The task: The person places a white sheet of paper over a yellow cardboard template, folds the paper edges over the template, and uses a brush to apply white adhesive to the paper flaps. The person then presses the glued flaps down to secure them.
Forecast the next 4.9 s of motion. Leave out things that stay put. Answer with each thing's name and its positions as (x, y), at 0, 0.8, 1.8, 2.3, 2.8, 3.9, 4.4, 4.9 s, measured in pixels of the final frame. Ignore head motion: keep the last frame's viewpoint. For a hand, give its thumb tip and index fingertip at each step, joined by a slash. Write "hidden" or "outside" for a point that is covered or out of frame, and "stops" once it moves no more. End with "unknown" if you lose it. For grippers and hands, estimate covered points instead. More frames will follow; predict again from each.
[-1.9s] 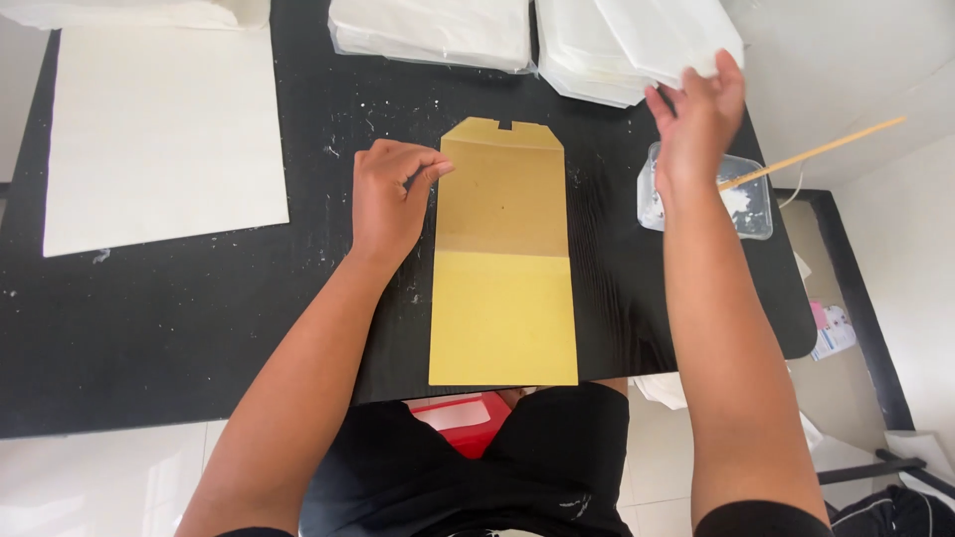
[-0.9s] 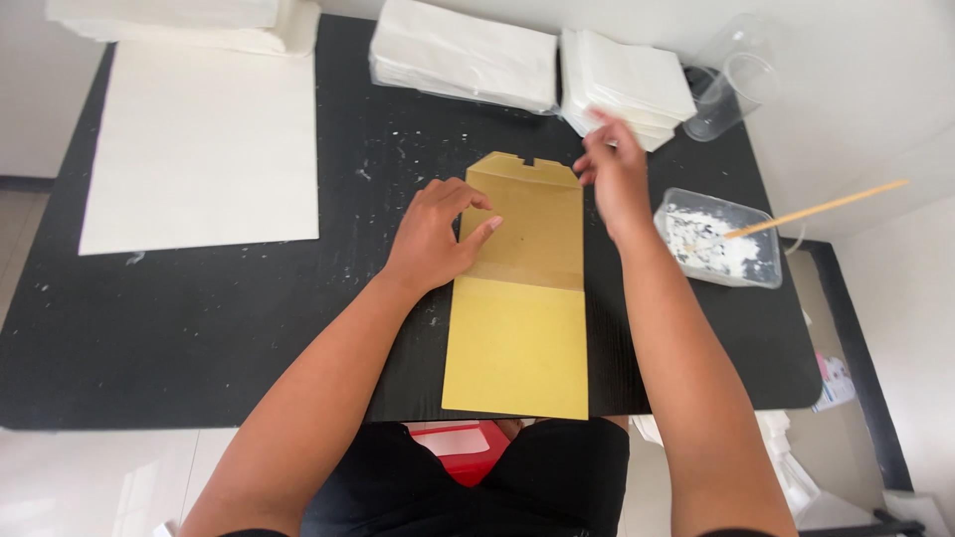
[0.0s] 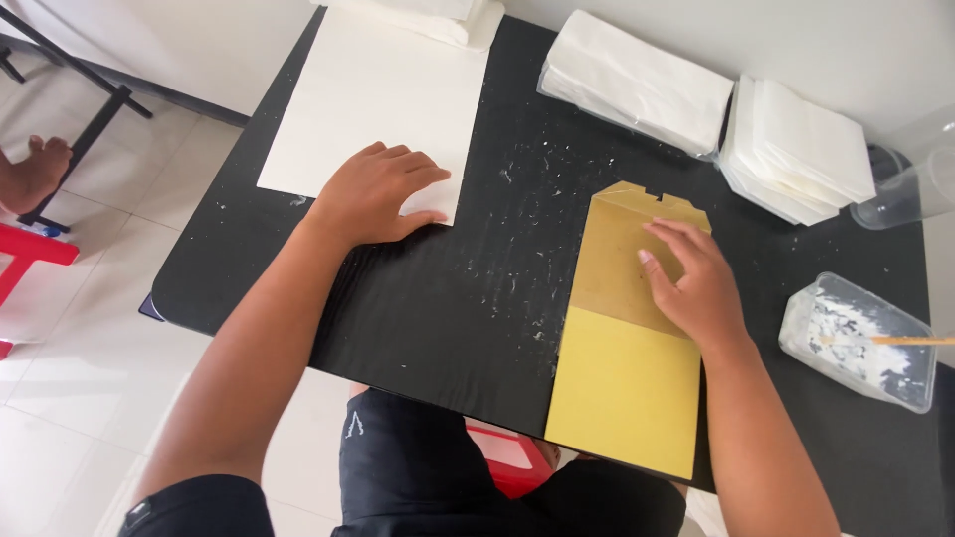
white paper sheet: (380, 112) (367, 107) (317, 87) (353, 150) (575, 188) (626, 249) (854, 221) (918, 236)
left hand: (445, 219)/(442, 179) (426, 187)/(423, 162) (322, 96)/(341, 102) (318, 203)/(362, 192) (413, 138)/(419, 123) (557, 149)/(555, 160) (608, 119)/(616, 117) (631, 198)/(636, 203)
right hand: (645, 256)/(645, 228) (443, 55)/(427, 10) (450, 36)/(431, 5) (456, 131)/(454, 119) (729, 245)/(773, 213) (743, 278)/(758, 236) outside outside

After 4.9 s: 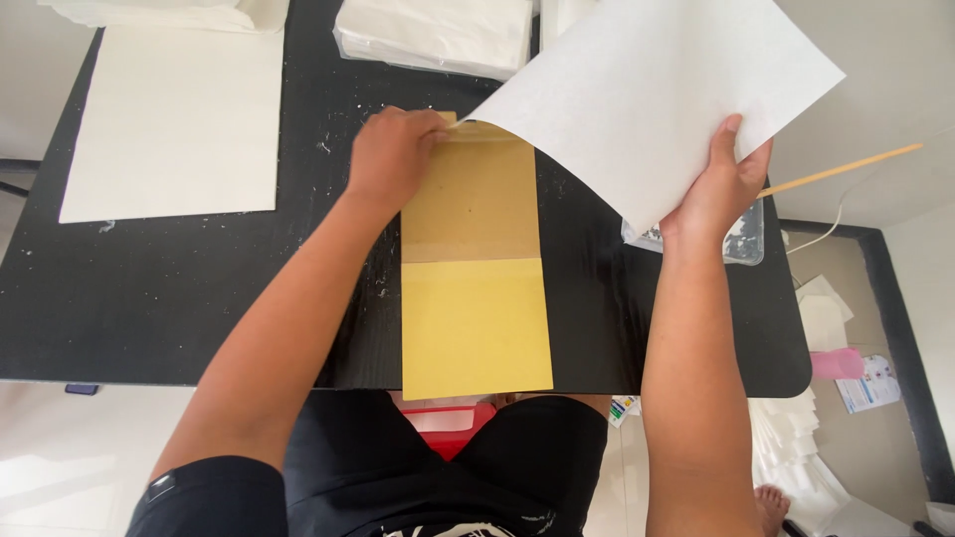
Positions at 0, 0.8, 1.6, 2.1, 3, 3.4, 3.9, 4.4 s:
white paper sheet: (657, 92) (440, 193) (433, 193) (435, 179) stops
yellow cardboard template: (473, 258) (258, 289) (424, 264) (424, 269) (439, 267) stops
left hand: (428, 135)/(438, 139) (162, 61)/(169, 67) (391, 113)/(403, 109) (400, 140)/(408, 137) (411, 147)/(418, 150) (414, 145)/(418, 148) stops
right hand: (732, 119)/(748, 94) (550, 163)/(580, 121) (537, 168)/(547, 148) (527, 171)/(553, 142) stops

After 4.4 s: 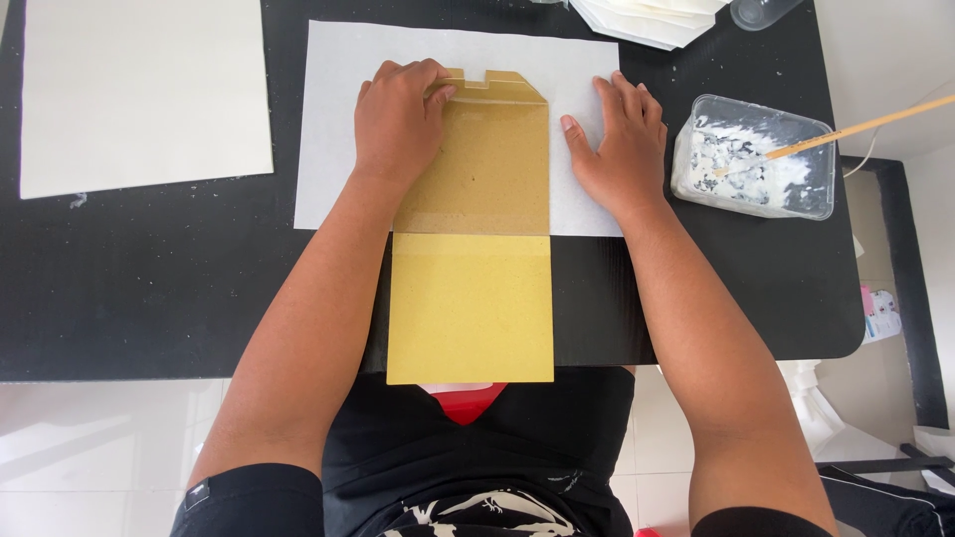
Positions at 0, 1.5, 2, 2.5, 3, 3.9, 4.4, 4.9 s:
white paper sheet: (460, 131) (460, 131) (460, 131) (458, 130) (446, 130) (417, 127) (421, 122) (425, 126)
left hand: (441, 91)/(445, 92) (530, 189)/(506, 118) (531, 193)/(505, 118) (532, 198)/(494, 107) (494, 165)/(493, 106) (491, 142)/(476, 103) (484, 147)/(484, 97) (561, 127)/(552, 72)
right hand: (571, 120)/(595, 81) (570, 120)/(596, 83) (569, 120)/(597, 79) (595, 115)/(657, 54) (557, 117)/(569, 52) (495, 158)/(495, 138) (510, 274)/(533, 215) (515, 273)/(539, 216)

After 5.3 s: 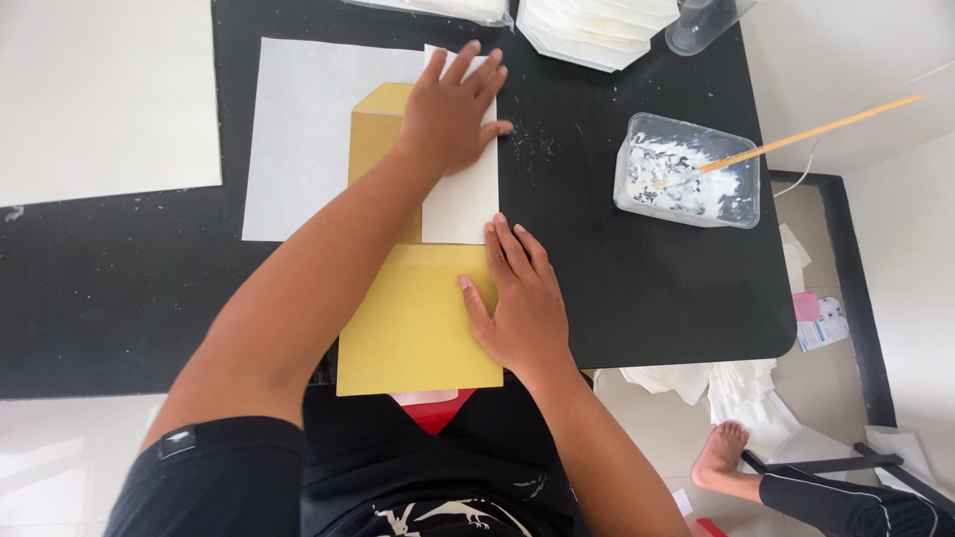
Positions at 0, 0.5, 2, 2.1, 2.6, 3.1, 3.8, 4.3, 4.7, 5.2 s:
white paper sheet: (376, 142) (370, 140) (370, 140) (365, 139) (373, 142) (380, 147) (388, 143) (416, 153) (424, 146) (421, 142)
left hand: (509, 125)/(504, 67) (443, 226)/(454, 197) (432, 231)/(440, 196) (432, 232)/(440, 196) (431, 210)/(432, 189) (340, 142)/(284, 90) (299, 96)/(198, 61) (367, 92)/(356, 116) (421, 121)/(409, 149) (441, 193)/(436, 171)
right hand: (465, 280)/(488, 224) (460, 283)/(484, 232) (447, 78)/(478, 40) (426, 85)/(447, 38) (421, 104)/(434, 62) (424, 101)/(438, 59) (419, 104)/(430, 69) (426, 104)/(432, 68) (432, 102)/(434, 69) (444, 85)/(449, 45)

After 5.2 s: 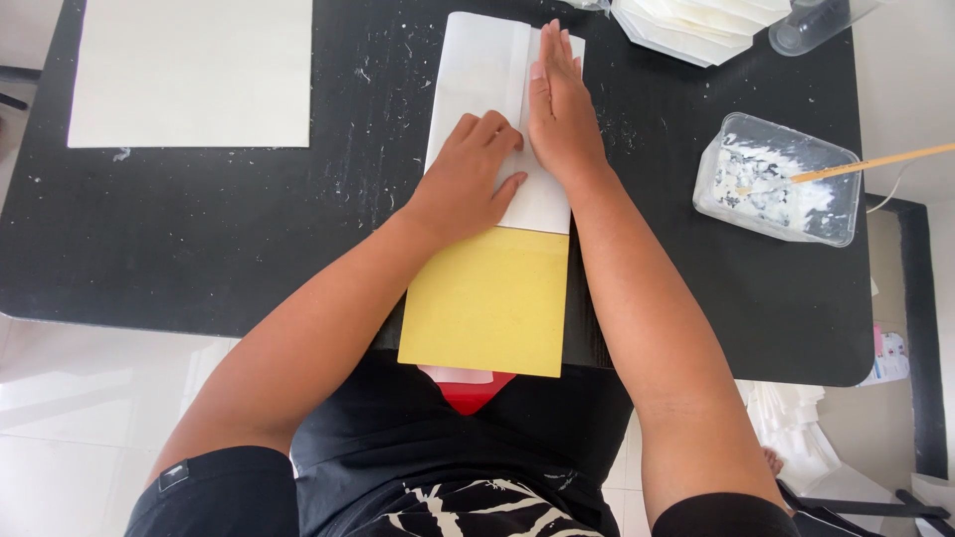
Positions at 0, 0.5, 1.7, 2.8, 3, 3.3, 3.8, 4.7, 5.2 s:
white paper sheet: (504, 122) (502, 123) (493, 116) (530, 139) (553, 144) (612, 161) (611, 164) (583, 176) (547, 164)
yellow cardboard template: (489, 246) (489, 246) (489, 246) (518, 247) (539, 260) (590, 285) (587, 280) stops
left hand: (521, 176)/(518, 153) (536, 182)/(536, 125) (509, 174)/(524, 151) (462, 131)/(459, 91) (513, 140)/(478, 81) (578, 166)/(539, 95) (591, 172)/(566, 119) (599, 148)/(607, 124) (682, 173)/(680, 118)
right hand: (539, 66)/(547, 25) (514, 82)/(505, 60) (398, 91)/(407, 30) (540, 363)/(509, 350) (558, 375)/(525, 366) (559, 429)/(571, 375) (631, 301)/(654, 254) (634, 296)/(634, 259) (636, 295)/(636, 260)

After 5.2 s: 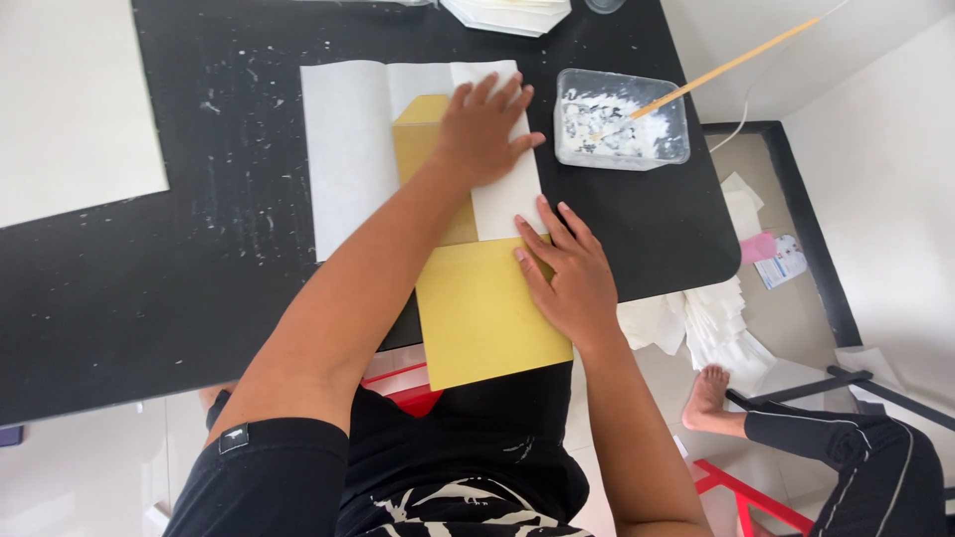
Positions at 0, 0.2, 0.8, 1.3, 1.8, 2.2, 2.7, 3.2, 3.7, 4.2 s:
long wooden glue brush: (710, 76) (710, 76) (710, 76) (710, 76) (708, 72) (767, 70) (748, 66) (737, 70) (750, 67) (702, 73)
left hand: (540, 135)/(527, 88) (534, 119)/(523, 71) (519, 210)/(534, 181) stops
right hand: (522, 251)/(515, 221) (523, 251)/(517, 220) (520, 249)/(517, 220) (768, 83)/(760, 86) (704, 64)/(702, 65) (745, 66)/(747, 68) (712, 64)/(723, 67) (705, 66)/(719, 71) (698, 70)/(716, 71) (663, 79)/(680, 74)

